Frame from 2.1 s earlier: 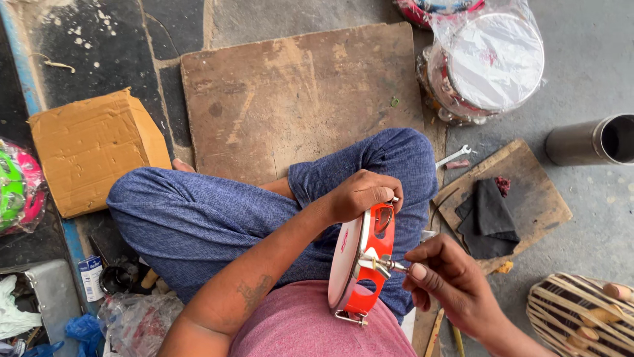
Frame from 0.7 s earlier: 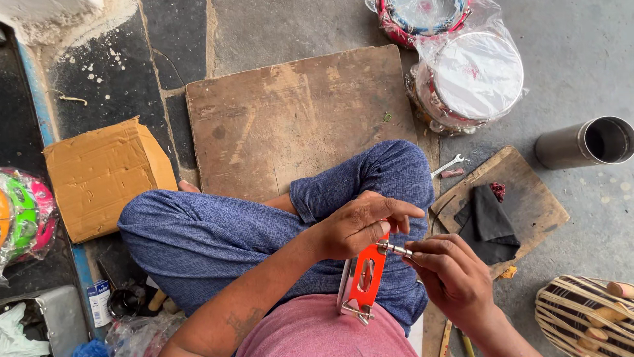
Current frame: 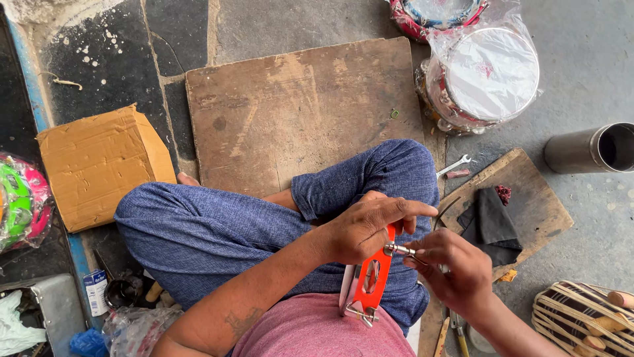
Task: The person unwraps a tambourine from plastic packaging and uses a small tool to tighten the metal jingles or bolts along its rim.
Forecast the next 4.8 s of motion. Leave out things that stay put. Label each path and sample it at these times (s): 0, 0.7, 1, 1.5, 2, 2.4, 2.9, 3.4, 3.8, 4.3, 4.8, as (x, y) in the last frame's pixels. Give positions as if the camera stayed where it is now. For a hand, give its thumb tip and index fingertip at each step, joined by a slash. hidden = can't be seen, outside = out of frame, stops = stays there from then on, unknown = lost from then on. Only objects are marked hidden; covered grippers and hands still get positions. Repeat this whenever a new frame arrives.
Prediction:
red tambourine with white head: (368, 273) (370, 278) (369, 266) (374, 264) (374, 265) (373, 265) (373, 266) (377, 272) (379, 260) (376, 275) (376, 270)
small metal tuning key: (405, 252) (409, 259) (412, 263) (404, 307) (416, 245) (413, 242) (409, 242) (412, 251) (409, 284) (406, 309) (434, 271)
left hand: (387, 232)/(433, 209) (391, 240)/(439, 216) (394, 212)/(417, 185) (397, 236)/(398, 235) (385, 224)/(403, 224) (383, 229)/(394, 229) (386, 229)/(395, 229) (394, 240)/(403, 235) (391, 269)/(410, 258) (402, 228)/(395, 234) (411, 233)/(409, 235)
right hand: (403, 261)/(422, 251) (424, 249)/(427, 271) (423, 250)/(427, 274) (413, 318)/(420, 309) (424, 257)/(432, 249) (415, 257)/(422, 245) (411, 251)/(421, 237) (427, 242)/(429, 272) (424, 284)/(423, 311) (424, 317)/(419, 324) (434, 275)/(428, 255)

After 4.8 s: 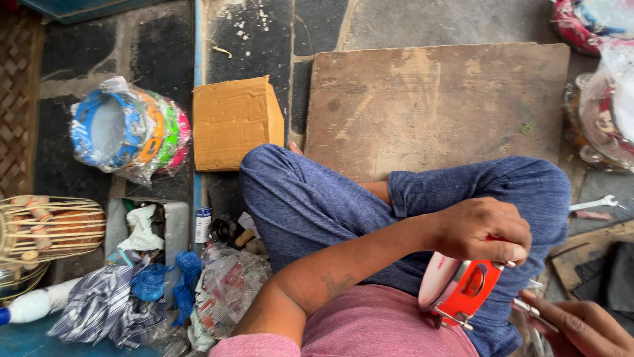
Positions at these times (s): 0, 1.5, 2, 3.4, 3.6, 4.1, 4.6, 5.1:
red tambourine with white head: (462, 283) (451, 286) (451, 275) (450, 284) (451, 282) (451, 280) (450, 289) (448, 277)
small metal tuning key: (528, 309) (499, 280) (487, 311) (507, 271) (505, 268) (504, 268) (505, 286) (500, 283)
left hand: (519, 257)/(512, 260) (488, 262)/(494, 261) (503, 214)/(499, 227) (486, 252)/(513, 254) (486, 252)/(510, 251) (484, 249)/(509, 250) (485, 263)/(525, 263) (499, 222)/(498, 231)
right hand: (526, 314)/(527, 290) (522, 275)/(511, 308) (501, 321)/(495, 342) (510, 284)/(521, 258) (503, 282)/(506, 260) (503, 279)/(511, 269) (527, 282)/(532, 315) (498, 304)/(513, 277)

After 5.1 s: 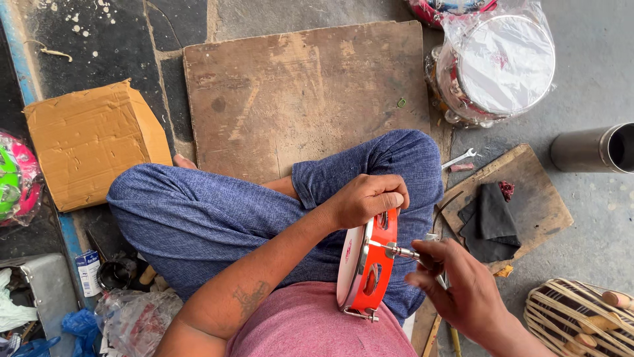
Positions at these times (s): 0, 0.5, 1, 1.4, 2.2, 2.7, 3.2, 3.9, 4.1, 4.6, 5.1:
red tambourine with white head: (369, 260) (369, 266) (369, 244) (374, 255) (379, 261) (375, 259) (365, 198) (346, 193) (323, 149) (307, 138) (312, 134)
small metal tuning key: (410, 254) (410, 269) (414, 277) (411, 249) (412, 262) (408, 273) (411, 229) (388, 249) (390, 258) stops
left hand: (399, 198)/(401, 204) (403, 208)/(405, 213) (381, 235)/(403, 233) (384, 228)/(419, 225) (396, 246)/(439, 219) (399, 195)/(407, 208) (322, 168)/(331, 170) (293, 178)/(319, 169) (258, 166)/(284, 149) (239, 174)/(264, 144) (335, 212)/(334, 187)
right hand: (412, 274)/(419, 245) (429, 259)/(419, 282) (420, 290)/(417, 281) (409, 255)/(423, 250) (429, 259)/(429, 281) (424, 275)/(429, 300) (410, 237)/(420, 239) (391, 244)/(406, 222) (410, 265)/(481, 174) (510, 262)/(593, 188) (372, 211)/(388, 151)

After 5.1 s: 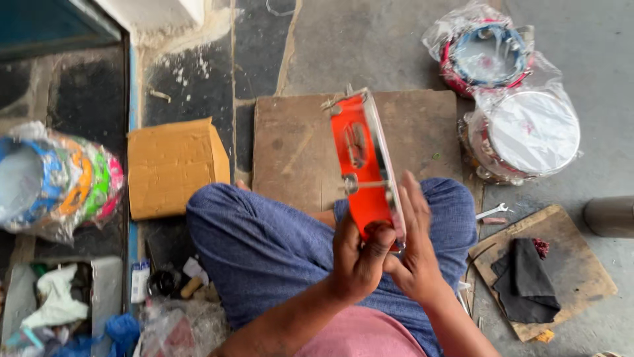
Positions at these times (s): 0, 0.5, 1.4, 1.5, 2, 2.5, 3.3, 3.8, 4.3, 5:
red tambourine with white head: (367, 169) (343, 164) (331, 189) (324, 178) (358, 221) (356, 219) (421, 241) (377, 269) (372, 269) (387, 240)
clear plastic bag: (180, 329) (180, 329) (180, 329) (180, 329) (180, 329) (181, 348) (302, 227) (302, 223) (303, 207) (338, 158)
left hand: (382, 237)/(381, 216) (358, 235)/(357, 214) (332, 236)/(337, 227) (328, 233)/(337, 235) (236, 307)/(204, 307) (195, 353)/(185, 349) (352, 206)/(350, 210) (342, 209)/(338, 210) (362, 219)/(352, 221) (350, 235)/(348, 226)
right hand: (416, 239)/(432, 189) (500, 248)/(524, 177) (418, 220)/(412, 189) (416, 202)/(388, 177) (374, 185)/(358, 181) (382, 191)/(366, 186) (478, 247)/(474, 228) (393, 283)/(403, 244) (369, 289)/(371, 240) (408, 236)/(427, 201)

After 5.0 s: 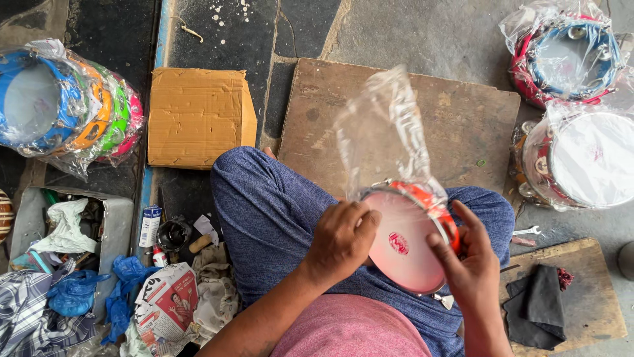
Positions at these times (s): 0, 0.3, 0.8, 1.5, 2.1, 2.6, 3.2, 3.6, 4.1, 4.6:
red tambourine with white head: (406, 236) (414, 232) (403, 229) (404, 225) (397, 221) (402, 206) (375, 205) (365, 209) (335, 258) (339, 249)
clear plastic bag: (384, 144) (411, 151) (381, 189) (384, 190) (380, 189) (394, 196) (391, 220) (391, 231) (335, 263) (333, 248)
left hand: (373, 224)/(374, 215) (358, 216)/(359, 208) (365, 245)/(370, 244) (345, 231)/(348, 224) (336, 231)/(336, 229) (370, 263)/(367, 260) (392, 298)/(390, 293) (387, 255)/(395, 215) (343, 316)/(319, 299) (342, 295)/(345, 281)
right hand: (430, 236)/(457, 205) (462, 232)/(464, 209) (459, 225)/(448, 214) (457, 228)/(437, 222) (448, 229)/(428, 221) (438, 225)/(449, 210) (395, 221)/(414, 197) (383, 230)/(393, 203) (398, 321)/(403, 268) (361, 281)/(360, 271)

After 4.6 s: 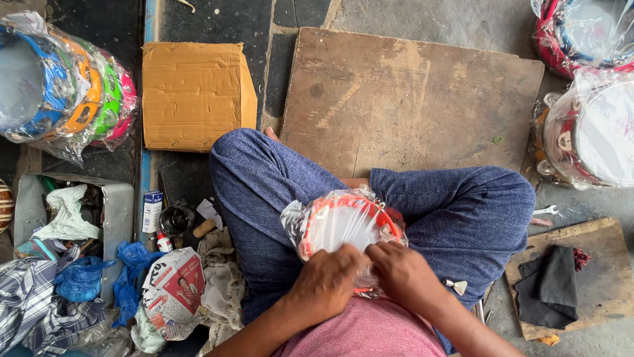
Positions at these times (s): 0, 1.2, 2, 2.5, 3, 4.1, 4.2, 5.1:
red tambourine with white head: (349, 236) (384, 223) (380, 226) (375, 233) (391, 230) (550, 159) (564, 152) hidden
clear plastic bag: (344, 236) (384, 219) (378, 220) (372, 229) (397, 227) (545, 166) (557, 157) hidden
left hand: (352, 282)/(356, 269) (375, 295)/(376, 266) (378, 277)/(365, 265) (373, 268)/(382, 238) (395, 201)/(398, 192) (509, 140)/(495, 114) (505, 137)/(487, 111) (293, 199)/(290, 184)
right hand: (372, 268)/(371, 258) (387, 286)/(378, 269) (383, 277)/(383, 264) (394, 267)/(391, 251) (420, 211)/(411, 193) (610, 176)/(573, 170) outside/(601, 171) unknown

